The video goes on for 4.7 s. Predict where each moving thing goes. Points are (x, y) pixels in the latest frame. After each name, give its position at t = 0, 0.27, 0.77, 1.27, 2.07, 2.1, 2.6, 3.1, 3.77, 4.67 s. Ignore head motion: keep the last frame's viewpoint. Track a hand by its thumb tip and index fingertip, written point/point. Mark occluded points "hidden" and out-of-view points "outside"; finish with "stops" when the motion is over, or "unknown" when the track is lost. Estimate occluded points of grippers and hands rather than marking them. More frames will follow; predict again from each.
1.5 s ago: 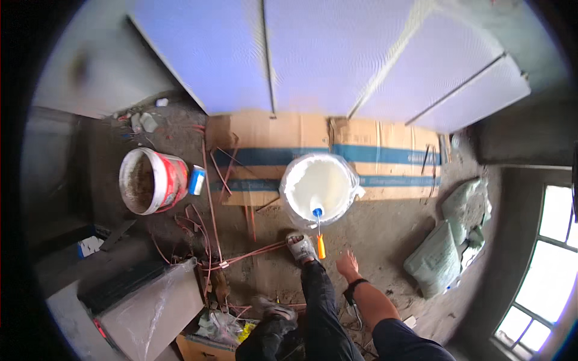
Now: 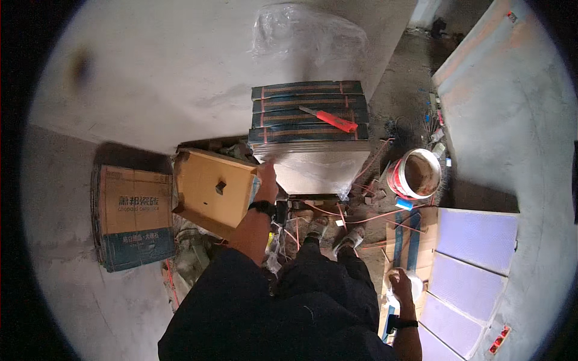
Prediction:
clear plastic film: (316, 168) (304, 167) (325, 200) (267, 240) (294, 217) (294, 214) (306, 207) (194, 156) hidden hidden
large pale ceramic tile: (313, 172) (313, 172) (313, 172) (313, 172) (313, 172) (313, 172) (313, 172) (313, 172) (301, 170) (303, 182)
left hand: (265, 164)/(266, 168) (253, 159)/(252, 162) (300, 216)/(298, 223) (260, 224)/(274, 229) (278, 223)/(283, 210) (275, 217)/(281, 209) (264, 210)/(265, 187) (207, 168)/(191, 155) (251, 168)/(247, 159) (252, 186)/(248, 179)
right hand: (388, 275)/(392, 268) (388, 266)/(391, 258) (349, 232)/(359, 209) (284, 251)/(281, 236) (307, 221)/(311, 214) (306, 221)/(311, 213) (302, 210)/(309, 194) (311, 216)/(312, 204) (353, 165)/(362, 152) (359, 185)/(368, 175)

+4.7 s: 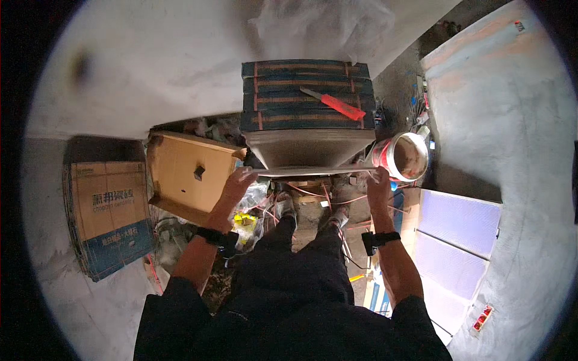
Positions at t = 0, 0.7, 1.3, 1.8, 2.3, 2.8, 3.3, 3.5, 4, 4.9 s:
large pale ceramic tile: (310, 171) (316, 195) (312, 205) (298, 211) stops
clear plastic film: hidden hidden (308, 193) (296, 173) (304, 167) (299, 155) (303, 154) (310, 151) (314, 152) (300, 178)
left hand: (256, 176)/(249, 168) (281, 208)/(277, 201) (281, 181)/(276, 178) (295, 167)/(290, 162) (304, 181)/(304, 162) (249, 133)/(251, 140) (262, 186)/(259, 173) (277, 178)/(276, 166) (293, 181)/(292, 166) (264, 185)/(264, 187)
right hand: (369, 177)/(378, 167) (371, 206)/(381, 200) (365, 223)/(377, 206) (300, 187)/(307, 164) (301, 160)/(301, 154) (341, 169)/(340, 155) (345, 151)/(344, 147) (352, 134)/(355, 130) (338, 157)/(338, 152) (301, 203)/(302, 201)

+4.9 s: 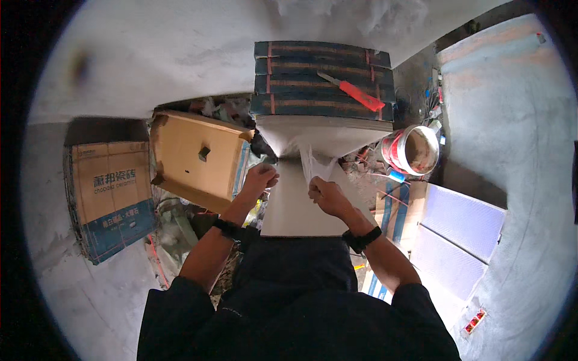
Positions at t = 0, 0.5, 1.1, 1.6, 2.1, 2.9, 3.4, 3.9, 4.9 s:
large pale ceramic tile: (305, 204) (305, 204) (305, 204) (305, 204) (305, 204) (305, 204) (317, 198) (337, 204) (463, 276)
clear plastic film: (312, 165) (299, 186) (185, 161) (304, 184) (300, 192) (254, 170) (210, 101) hidden hidden
left hand: (274, 170)/(274, 172) (292, 199)/(295, 196) (193, 172)/(196, 141) (301, 191)/(308, 187) (292, 176)/(308, 178) (234, 137)/(231, 130) (168, 135)/(159, 125) (250, 219)/(252, 210) (444, 239)/(436, 238)
right hand: (312, 192)/(313, 189) (297, 216)/(299, 206) (282, 211)/(284, 198) (303, 191)/(307, 170) (297, 191)/(296, 175) (308, 208)/(307, 188) (374, 220)/(377, 208) (361, 209)/(360, 207) (435, 297)/(434, 290)

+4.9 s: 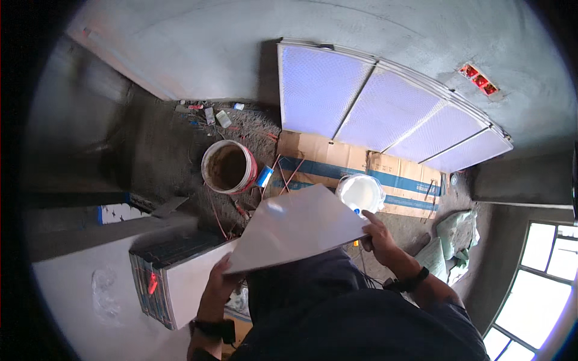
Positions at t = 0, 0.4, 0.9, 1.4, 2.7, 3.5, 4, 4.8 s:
large pale ceramic tile: (296, 227) (335, 126) (315, 79) (316, 68) (317, 57) (327, 51) (328, 48) (323, 46)
left hand: (229, 261)/(241, 255) (248, 166)/(256, 161) (259, 118)/(265, 118) (259, 107)/(264, 108) (265, 94)/(270, 96) (277, 65)/(270, 77) (278, 58)/(271, 71) (280, 57)/(269, 69)
right hand: (366, 228)/(358, 220) (382, 178)/(375, 176) (368, 147)/(362, 144) (366, 132)/(362, 131) (369, 124)/(367, 125) (370, 81)/(363, 91) (368, 74)/(363, 87) (367, 72)/(364, 86)

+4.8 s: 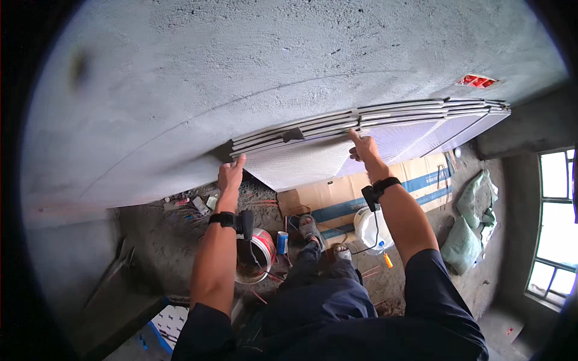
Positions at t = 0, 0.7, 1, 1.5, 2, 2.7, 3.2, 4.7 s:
left hand: (244, 155)/(238, 169) (247, 158)/(244, 171) (244, 161)/(239, 172) (245, 161)/(242, 168) (250, 163)/(244, 169) (245, 162)/(235, 166) (245, 161)/(242, 165) outside
right hand: (351, 131)/(352, 145) (354, 132)/(355, 150) (353, 135)/(354, 150) (356, 137)/(357, 149) (358, 136)/(358, 148) (353, 133)/(355, 150) (354, 137)/(358, 157) (369, 294)/(369, 291)

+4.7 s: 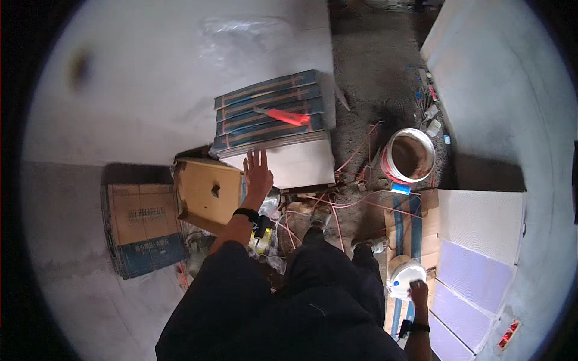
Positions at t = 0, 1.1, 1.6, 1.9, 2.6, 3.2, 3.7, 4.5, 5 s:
large pale ceramic tile: (289, 164) (278, 164) (285, 185) (271, 196) (269, 209) (269, 206) (248, 200) stops
clear plastic film: hidden hidden (256, 173) (256, 173) (282, 204) (300, 204) (263, 173) (231, 174) (233, 175)
left hand: (270, 171)/(265, 150) (266, 179)/(260, 155) (265, 210)/(261, 191) (260, 219)/(261, 215) (267, 246)/(270, 241) (271, 239)/(272, 228) (314, 208)/(309, 176) (267, 209)/(272, 196) (280, 200)/(278, 191)
right hand: (411, 286)/(412, 285) (326, 158)/(327, 153) (332, 186)/(341, 186) (324, 198)/(335, 186) (324, 210)/(330, 205) (336, 198)/(338, 195) (328, 179)/(330, 183) (273, 216)/(278, 218) (283, 200)/(289, 193)

